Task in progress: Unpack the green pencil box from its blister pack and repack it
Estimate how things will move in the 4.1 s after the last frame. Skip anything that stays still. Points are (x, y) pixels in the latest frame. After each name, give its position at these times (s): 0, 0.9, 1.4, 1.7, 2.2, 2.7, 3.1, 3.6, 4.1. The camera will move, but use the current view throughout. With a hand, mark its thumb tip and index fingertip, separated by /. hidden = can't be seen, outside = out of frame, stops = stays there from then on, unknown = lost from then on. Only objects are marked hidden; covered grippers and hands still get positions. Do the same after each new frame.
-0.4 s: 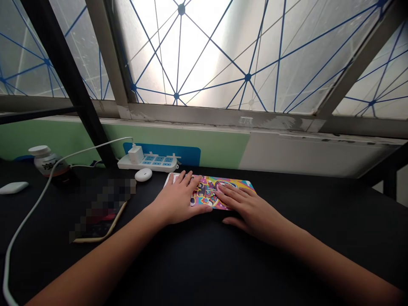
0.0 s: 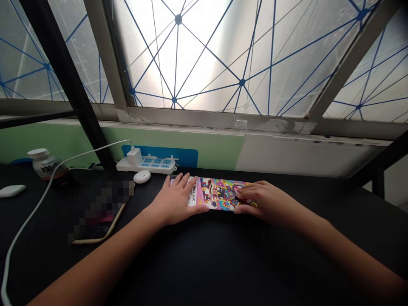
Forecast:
green cartoon pencil box: hidden (196, 192) (191, 188) (191, 186) (202, 189) stops
colorful cardboard backing card: (228, 195) (251, 198) (267, 194) (302, 196) (222, 224) (220, 221) (217, 222) (214, 222) (212, 223)
clear plastic blister tray: hidden (196, 193) (194, 191) (194, 188) (205, 190) stops
left hand: (209, 208)/(197, 177) (205, 200)/(203, 181) (192, 191)/(189, 177) (191, 187)/(189, 176) (200, 193)/(201, 183) (199, 197)/(203, 184) (202, 195)/(203, 183) (202, 192)/(203, 183) (194, 186)/(192, 180)
right hand: (235, 212)/(232, 201) (218, 213)/(208, 193) (247, 196)/(224, 188) (263, 190)/(234, 180) (179, 244)/(172, 221) (185, 238)/(175, 225) (186, 244)/(173, 231) (190, 225)/(187, 230) (221, 191)/(220, 180)

